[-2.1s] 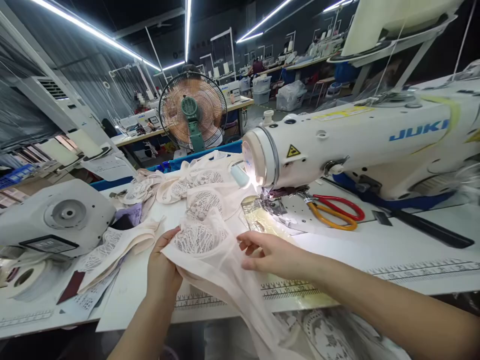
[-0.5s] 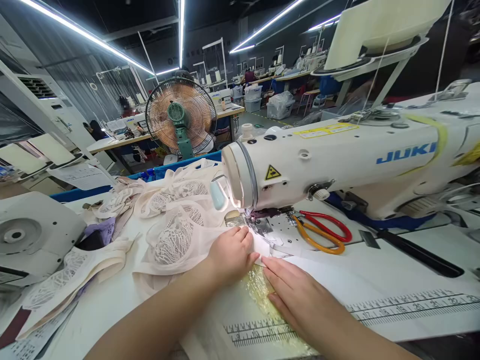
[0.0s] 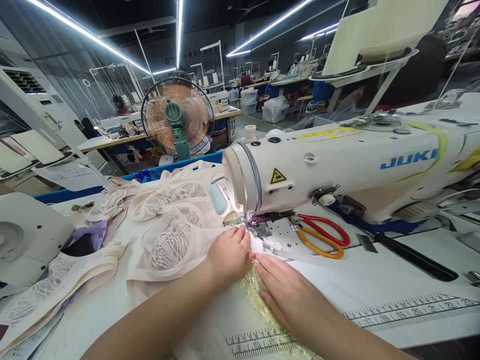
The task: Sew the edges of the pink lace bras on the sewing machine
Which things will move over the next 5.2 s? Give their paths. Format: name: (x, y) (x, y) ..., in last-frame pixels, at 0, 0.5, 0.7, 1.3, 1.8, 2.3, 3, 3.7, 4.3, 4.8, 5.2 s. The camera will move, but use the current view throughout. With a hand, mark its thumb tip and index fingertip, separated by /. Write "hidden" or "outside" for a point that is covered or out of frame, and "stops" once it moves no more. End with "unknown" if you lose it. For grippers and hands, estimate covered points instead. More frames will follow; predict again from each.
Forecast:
pale pink lace bra: (180, 252) (180, 254) (180, 252) (184, 250) (188, 243) (180, 246) (198, 283) (194, 251) (187, 254) (186, 250) (185, 250)
left hand: (252, 253)/(250, 235) (234, 267)/(249, 260) (234, 264)/(252, 257) (232, 254)/(247, 250) (229, 244)/(243, 242) (208, 246)/(219, 238) (153, 270)/(158, 269) (233, 212)/(232, 212) (246, 259)/(247, 242) (248, 255)/(247, 239) (249, 254)/(248, 240)
right hand: (265, 286)/(253, 265) (265, 287)/(249, 268) (266, 289)/(251, 273) (268, 289)/(253, 277) (269, 290)/(254, 279) (223, 358)/(217, 358) (286, 291)/(294, 309) (244, 269)/(231, 254) (268, 291)/(255, 272) stops

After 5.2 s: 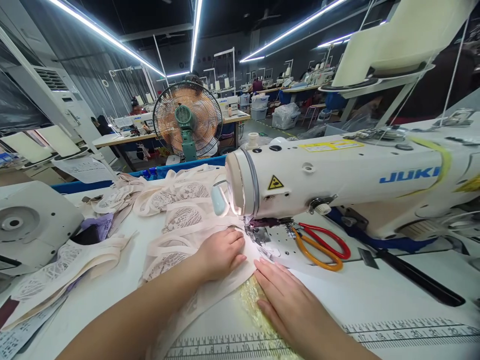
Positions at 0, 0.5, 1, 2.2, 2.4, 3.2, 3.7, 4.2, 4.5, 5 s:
pale pink lace bra: (185, 248) (186, 247) (186, 244) (193, 233) (190, 209) stops
pale pink lace bra: hidden hidden hidden hidden hidden outside (178, 277) (171, 267) stops
left hand: (245, 257)/(246, 243) (246, 254)/(244, 245) (250, 275)/(251, 262) (179, 278)/(179, 261) (180, 305)/(186, 271) outside (124, 282)/(126, 258) (233, 283)/(242, 269) (249, 275)/(244, 252) (255, 273)/(250, 251)
right hand: (263, 296)/(253, 274) (263, 294)/(254, 271) (260, 294)/(252, 264) unknown

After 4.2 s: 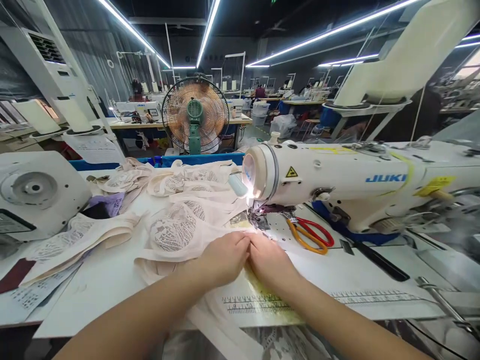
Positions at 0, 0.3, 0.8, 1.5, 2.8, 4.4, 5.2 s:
pale pink lace bra: (184, 242) (186, 242) (187, 239) (188, 237) (190, 233) (192, 238) (197, 238)
left hand: (242, 256)/(248, 247) (252, 253)/(248, 236) (257, 251)/(253, 235) (258, 245)/(253, 228) (244, 248)/(252, 243) (231, 230)/(233, 232) (165, 240)/(177, 229)
right hand: (251, 248)/(243, 248) (267, 265)/(256, 254) (271, 275)/(258, 262) (270, 268)/(257, 256) (260, 263)/(248, 248) unknown

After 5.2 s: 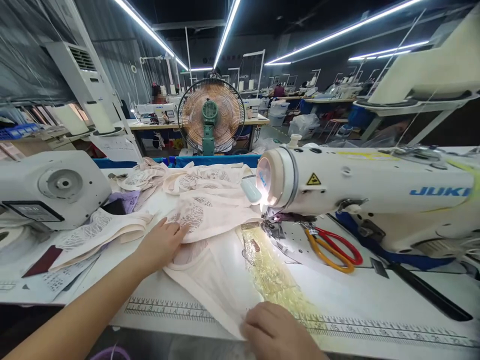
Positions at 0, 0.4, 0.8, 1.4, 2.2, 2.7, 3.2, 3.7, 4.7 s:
pale pink lace bra: (206, 240) (218, 265) (211, 243) (213, 243) (212, 234) (213, 231) (215, 228) stops
left hand: (176, 239)/(187, 228) (191, 235)/(202, 233) (202, 207)/(201, 210) (255, 216)/(255, 217) (263, 250)/(261, 240) (265, 246)/(261, 237) (266, 244)/(261, 237) (266, 249)/(263, 235) (266, 249)/(263, 234)
right hand: (251, 330)/(242, 334) (299, 280)/(295, 292) (269, 248)/(270, 256) (254, 261)/(250, 246) (275, 283)/(268, 265) (276, 277)/(271, 259) (280, 278)/(273, 262) stops

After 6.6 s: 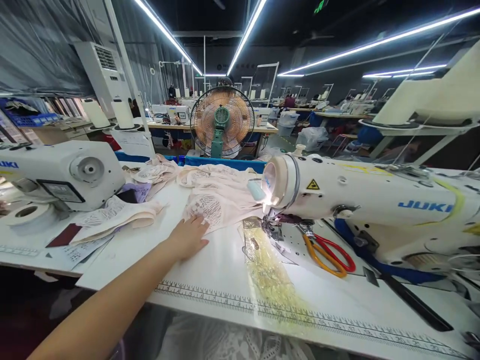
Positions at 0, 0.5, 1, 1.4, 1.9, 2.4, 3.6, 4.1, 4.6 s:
pale pink lace bra: (217, 209) (223, 190) stops
pale pink lace bra: hidden (242, 354) (231, 319) (198, 233) (198, 229) (203, 224) (203, 224) (206, 222) (208, 221)
left hand: (205, 240)/(208, 224) outside (200, 264)/(220, 266) (181, 210)/(176, 205) (262, 255)/(262, 249) (265, 253)/(264, 241) (253, 249)/(260, 248) (250, 243)/(262, 246) (246, 239)/(260, 245)

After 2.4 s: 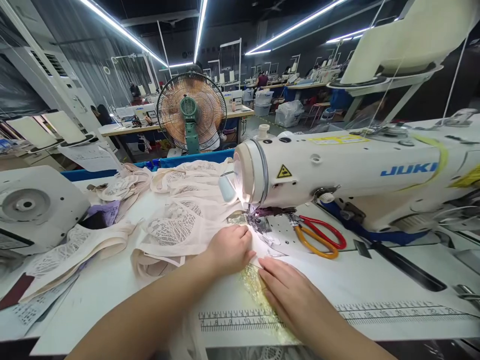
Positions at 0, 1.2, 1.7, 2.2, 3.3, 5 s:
pale pink lace bra: (180, 238) (180, 239) (181, 236) (184, 233) (182, 229) (195, 271)
left hand: (253, 253)/(250, 239) (239, 252)/(247, 248) (234, 246)/(248, 246) (231, 243)/(246, 245) (227, 232)/(235, 231) (176, 258)/(174, 270)
right hand: (270, 286)/(257, 274) (259, 272)/(246, 255) (271, 264)/(260, 262) (272, 263)/(263, 262) (266, 264)/(258, 268) (264, 282)/(264, 284)

